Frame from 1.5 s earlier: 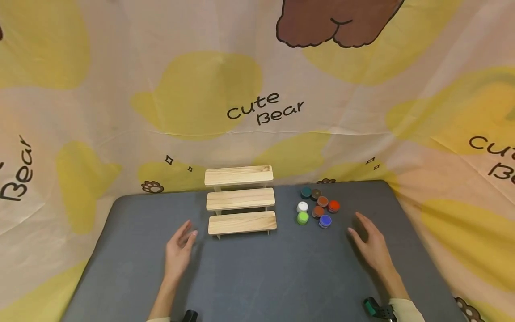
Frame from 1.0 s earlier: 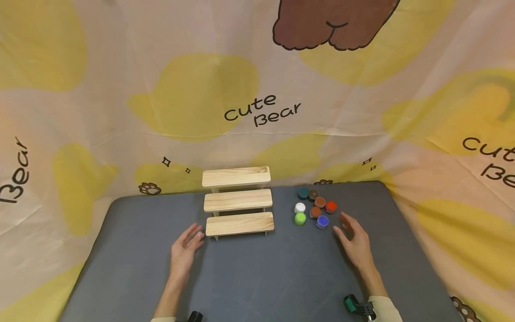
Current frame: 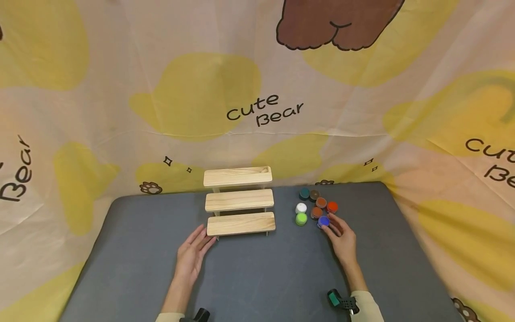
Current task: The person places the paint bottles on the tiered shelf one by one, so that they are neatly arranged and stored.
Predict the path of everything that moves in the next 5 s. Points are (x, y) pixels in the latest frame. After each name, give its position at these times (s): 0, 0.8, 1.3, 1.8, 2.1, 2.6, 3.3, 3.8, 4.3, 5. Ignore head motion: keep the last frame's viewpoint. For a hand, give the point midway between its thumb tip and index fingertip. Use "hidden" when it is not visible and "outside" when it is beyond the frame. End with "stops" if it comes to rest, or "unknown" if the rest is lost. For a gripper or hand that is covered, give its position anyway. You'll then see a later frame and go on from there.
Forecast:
blue paint bottle: (323, 222) (324, 222) (325, 222) (325, 217) (317, 217) (307, 207) (290, 193) (270, 181) (255, 183) (240, 179)
right hand: (323, 221) (321, 222) (322, 222) (324, 217) (314, 216) (305, 207) (288, 192) (267, 181) (252, 183) (235, 179)

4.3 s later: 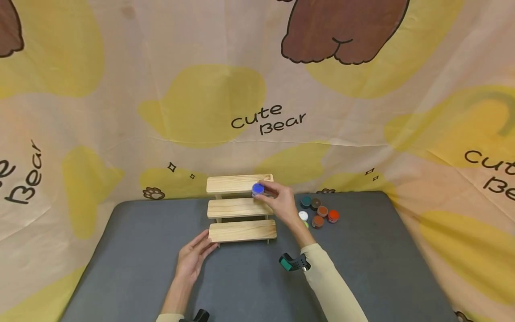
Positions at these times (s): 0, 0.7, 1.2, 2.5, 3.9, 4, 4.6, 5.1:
blue paint bottle: (257, 190) (243, 185) (230, 183) (217, 180) stops
right hand: (254, 189) (238, 185) (225, 182) (216, 176) (269, 190) (276, 194) (297, 210) (305, 221)

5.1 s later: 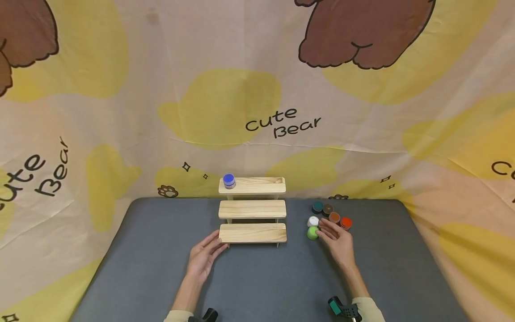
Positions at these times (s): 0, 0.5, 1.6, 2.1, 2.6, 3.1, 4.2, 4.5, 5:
lime green paint bottle: (312, 233) (313, 232) (310, 234) (308, 234) (304, 226) (301, 214) (285, 188) (279, 185) (270, 185)
right hand: (316, 226) (314, 232) (307, 235) (306, 234) (303, 226) (298, 214) (283, 188) (278, 185) (267, 184)

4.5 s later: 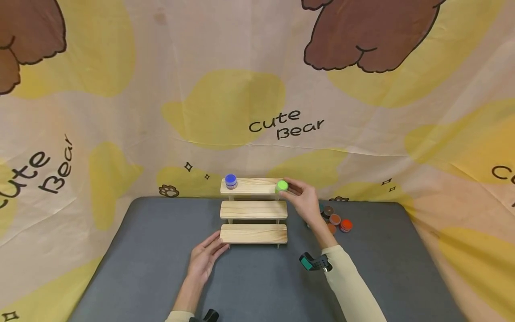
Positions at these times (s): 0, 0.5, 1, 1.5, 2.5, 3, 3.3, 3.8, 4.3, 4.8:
lime green paint bottle: (282, 186) (273, 186) (262, 183) (257, 181) stops
right hand: (280, 186) (269, 184) (259, 181) (253, 180) (274, 177) (297, 190) (309, 198) (324, 211) (336, 225) (337, 232)

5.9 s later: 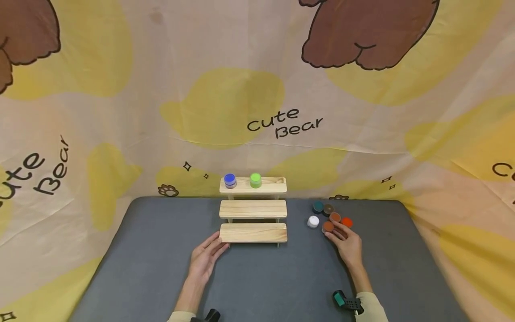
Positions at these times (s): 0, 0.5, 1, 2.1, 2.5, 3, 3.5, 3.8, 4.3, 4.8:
reddish brown paint bottle: (327, 227) (327, 228) (327, 227) (317, 212) (310, 205) (306, 197) (302, 191) (298, 188) (288, 184) (279, 181)
right hand: (327, 229) (325, 228) (325, 227) (315, 211) (307, 204) (303, 197) (299, 191) (295, 189) (284, 183) (275, 180)

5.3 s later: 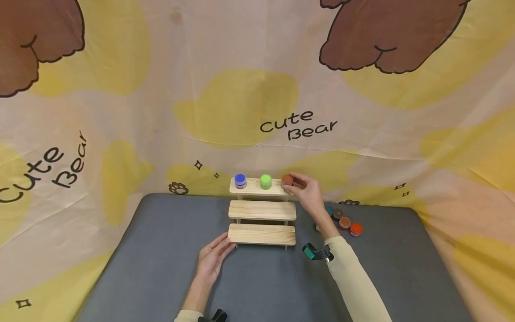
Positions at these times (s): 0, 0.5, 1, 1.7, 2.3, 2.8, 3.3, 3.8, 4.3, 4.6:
right hand: (284, 180) (285, 180) (299, 182) (319, 199) (325, 218) (323, 224) stops

